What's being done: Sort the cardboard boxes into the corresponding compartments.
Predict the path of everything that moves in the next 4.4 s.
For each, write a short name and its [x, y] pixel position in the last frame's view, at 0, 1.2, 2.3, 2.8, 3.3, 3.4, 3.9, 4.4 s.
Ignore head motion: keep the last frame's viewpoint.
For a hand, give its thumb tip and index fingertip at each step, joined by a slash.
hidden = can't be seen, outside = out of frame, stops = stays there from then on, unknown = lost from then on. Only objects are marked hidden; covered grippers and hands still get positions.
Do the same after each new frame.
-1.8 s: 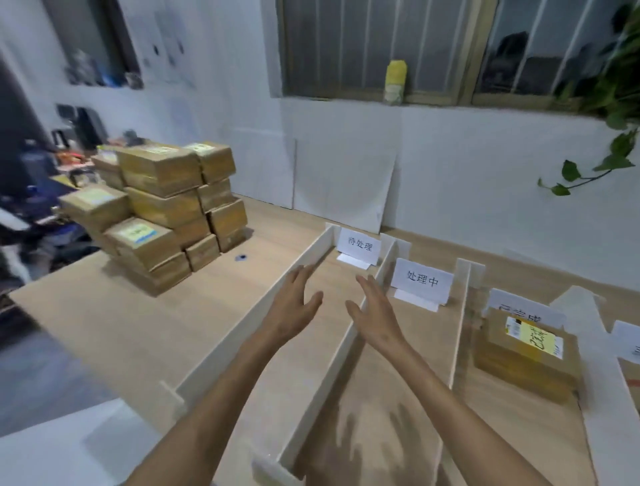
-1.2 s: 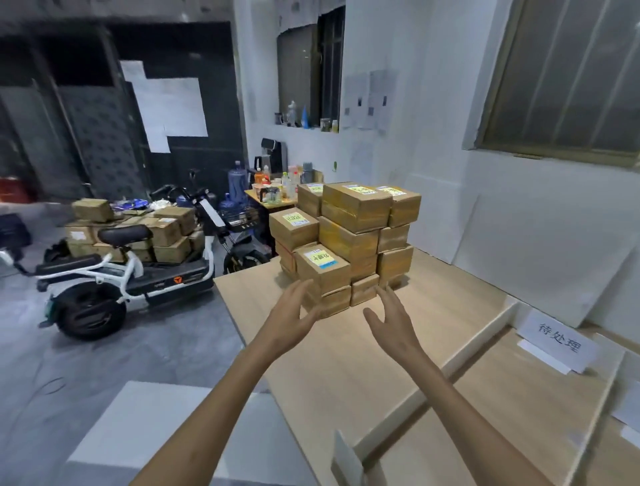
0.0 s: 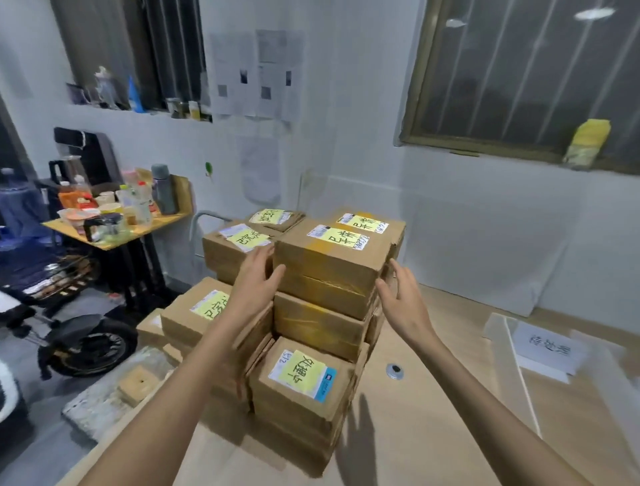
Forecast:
large yellow-taped cardboard box labeled 异常: [330, 263] [437, 316] hidden hidden hidden hidden hidden hidden
left hand: [283, 263]/[274, 241] [393, 276]/[393, 266] unknown
right hand: [378, 275]/[389, 256] [519, 326]/[518, 310] unknown

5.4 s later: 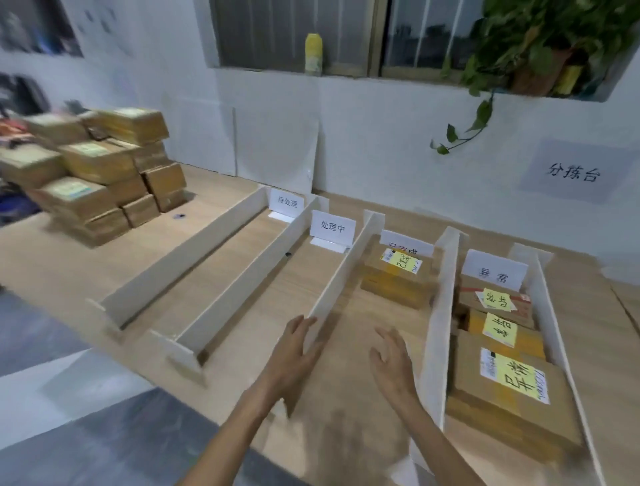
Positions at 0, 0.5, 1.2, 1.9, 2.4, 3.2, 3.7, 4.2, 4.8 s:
yellow-taped cardboard box labeled 异常: [135, 124] [135, 124] [135, 124] [135, 124] [135, 124] [131, 121] [116, 119] [70, 189] [123, 269]
left hand: [320, 342]/[314, 317] [107, 308]/[101, 289] [20, 234]/[16, 221] outside [38, 144]/[43, 136] [103, 105]/[111, 104] [89, 106]/[96, 103] [39, 172]/[51, 165] [108, 249]/[117, 238]
right hand: [374, 350]/[373, 328] [187, 291]/[191, 274] [97, 216]/[104, 205] [43, 175]/[56, 167] [86, 144]/[99, 139] [124, 111]/[136, 109] [108, 114]/[119, 111] [40, 198]/[55, 189] [79, 294]/[99, 287]

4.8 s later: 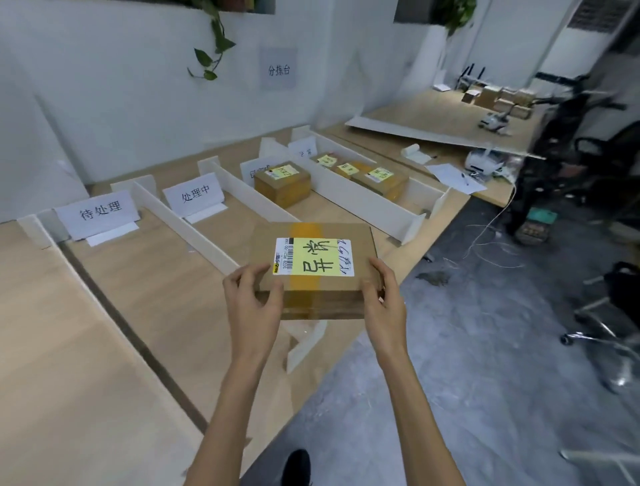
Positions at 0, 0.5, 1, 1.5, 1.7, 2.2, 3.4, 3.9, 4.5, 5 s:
yellow-taped cardboard box labeled 异常: [314, 270] [367, 222] [421, 196] [434, 181] [431, 178] [422, 184] [415, 201] stops
left hand: [278, 280]/[274, 262] [344, 219]/[342, 207] [413, 195]/[408, 186] [428, 180]/[421, 171] [429, 177]/[422, 170] [427, 180]/[415, 178] [416, 209]/[403, 206] [401, 286]/[380, 292] outside outside
right hand: [370, 276]/[371, 256] [412, 222]/[414, 209] [463, 188]/[459, 179] [466, 170]/[462, 162] [459, 166]/[454, 158] [442, 171]/[437, 165] [417, 182]/[406, 177] [391, 249]/[372, 244] [254, 384]/[214, 383] outside

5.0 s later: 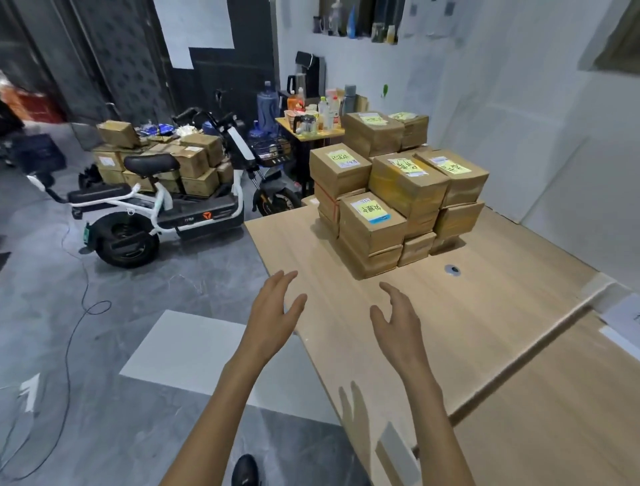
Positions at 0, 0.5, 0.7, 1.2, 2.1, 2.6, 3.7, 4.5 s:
printed cardboard box with skewed label and 已完成 note: [373, 133] [373, 133] [373, 133] [373, 133] [372, 131] [371, 128] [562, 478] outside
left hand: [303, 293]/[296, 271] [274, 200]/[275, 188] [279, 184]/[280, 174] [304, 155]/[306, 149] [351, 114]/[359, 108] [347, 107]/[353, 105] [508, 387]/[553, 382] outside
right hand: [376, 304]/[381, 280] [316, 214]/[326, 201] [314, 198]/[324, 188] [338, 168]/[349, 163] [368, 121]/[380, 122] [366, 123]/[373, 120] outside unknown

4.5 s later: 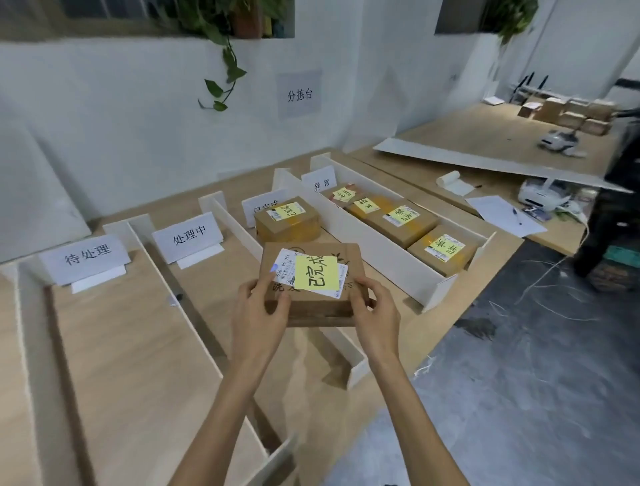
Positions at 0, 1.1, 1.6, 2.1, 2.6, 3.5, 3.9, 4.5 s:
printed cardboard box with skewed label and 已完成 note: [311, 283] [322, 246] [313, 248] stops
left hand: [284, 290]/[276, 269] [321, 250]/[308, 241] [315, 256]/[302, 246] [318, 256]/[295, 255] [218, 389]/[164, 397] unknown
right hand: [357, 288]/[356, 276] [350, 232]/[343, 226] [338, 237]/[334, 231] [327, 242]/[314, 235] [232, 348]/[207, 333] outside outside unknown

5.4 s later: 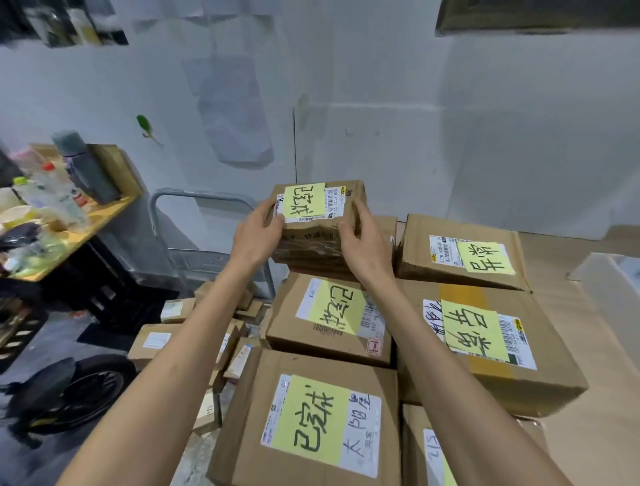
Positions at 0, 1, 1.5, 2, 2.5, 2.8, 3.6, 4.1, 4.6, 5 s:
small worn cardboard box labeled 已完成: [316, 219] outside hidden hidden outside outside outside outside outside hidden
left hand: [279, 212]/[277, 195] outside unknown

